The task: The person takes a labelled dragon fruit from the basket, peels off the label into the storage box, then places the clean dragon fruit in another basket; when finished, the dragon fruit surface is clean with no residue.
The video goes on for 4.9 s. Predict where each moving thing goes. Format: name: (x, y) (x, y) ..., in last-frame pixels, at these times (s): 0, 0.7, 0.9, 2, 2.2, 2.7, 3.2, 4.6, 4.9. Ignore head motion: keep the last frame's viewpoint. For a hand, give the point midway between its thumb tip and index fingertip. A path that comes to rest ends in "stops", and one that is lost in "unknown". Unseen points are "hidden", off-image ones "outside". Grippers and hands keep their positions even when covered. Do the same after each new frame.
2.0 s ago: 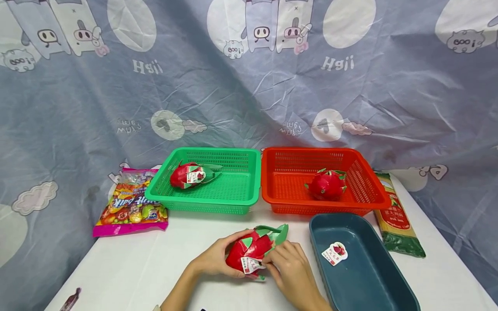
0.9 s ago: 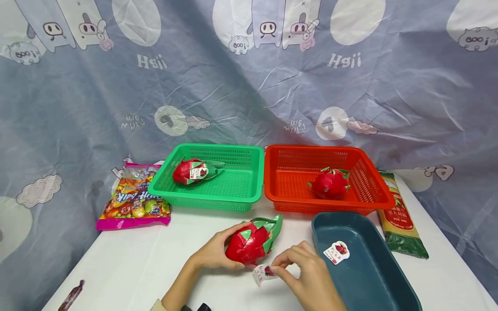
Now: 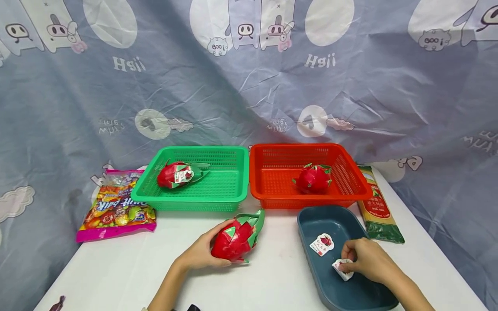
red dragon fruit: (234, 241) (233, 241) (234, 241) (234, 241) (234, 241) (235, 242) (276, 171) (285, 173) (290, 169)
left hand: (237, 242) (237, 242) (237, 242) (237, 241) (237, 241) (238, 240) (276, 175) (288, 173) (291, 166)
right hand: (347, 267) (339, 271) (336, 266) (379, 191) (374, 189) stops

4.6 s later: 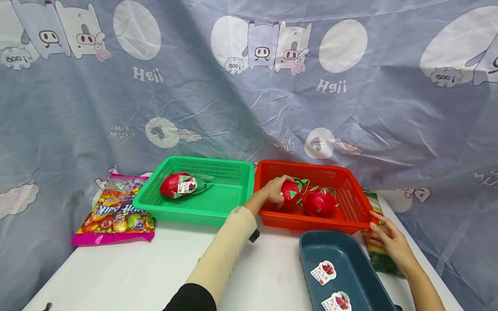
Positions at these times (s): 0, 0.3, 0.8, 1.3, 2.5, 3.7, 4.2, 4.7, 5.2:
red dragon fruit with long green leaves: (180, 186) (180, 186) (180, 186) (180, 186) (186, 184) (184, 185) (185, 183) (186, 174) (218, 221)
white fruit label sticker: (187, 186) (187, 186) (187, 186) hidden (189, 184) (191, 184) (191, 181) (194, 169) (228, 220)
left hand: (293, 193) (295, 186) (296, 182) (228, 165) (189, 185) (188, 184) (188, 182) (190, 172) (221, 217)

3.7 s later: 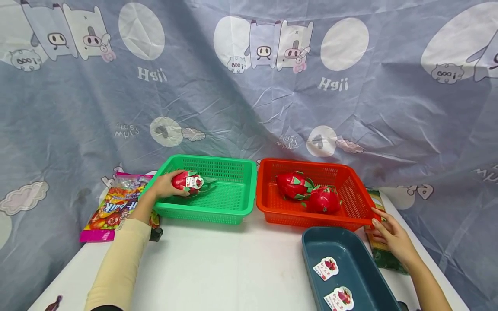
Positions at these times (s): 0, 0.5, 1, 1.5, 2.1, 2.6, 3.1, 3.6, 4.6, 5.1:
red dragon fruit with long green leaves: (188, 182) (189, 180) (190, 171) (222, 215) (245, 260) (243, 260) (244, 260) (244, 263) stops
white fruit label sticker: (195, 181) (195, 179) (198, 167) (231, 214) (256, 263) (252, 261) (252, 261) (253, 263) stops
dark teal storage box: (349, 276) (349, 276) (349, 276) (349, 276) (332, 279) (332, 279) (352, 276) stops
left hand: (191, 181) (192, 179) (194, 169) (225, 212) (250, 260) (247, 259) (247, 259) (248, 262) stops
right hand: (379, 216) (379, 216) (379, 215) (378, 224) (338, 272) outside outside (277, 271) (268, 260) (270, 253)

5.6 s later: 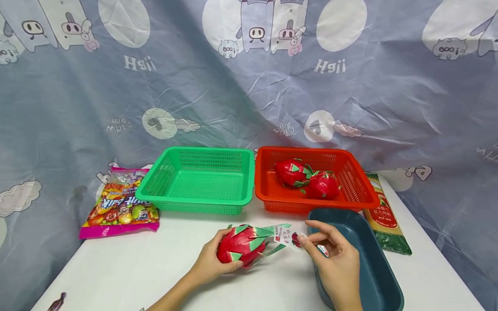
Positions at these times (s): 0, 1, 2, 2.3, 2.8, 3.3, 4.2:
red dragon fruit with long green leaves: (242, 246) (242, 248) (242, 248) (242, 248) (241, 247) (247, 209) (292, 175)
white fruit label sticker: (288, 237) (345, 255) stops
left hand: (245, 248) (243, 248) (244, 248) (243, 248) (243, 248) (250, 210) (294, 175)
right hand: (308, 231) (350, 242) (341, 246) (349, 231) (377, 195) stops

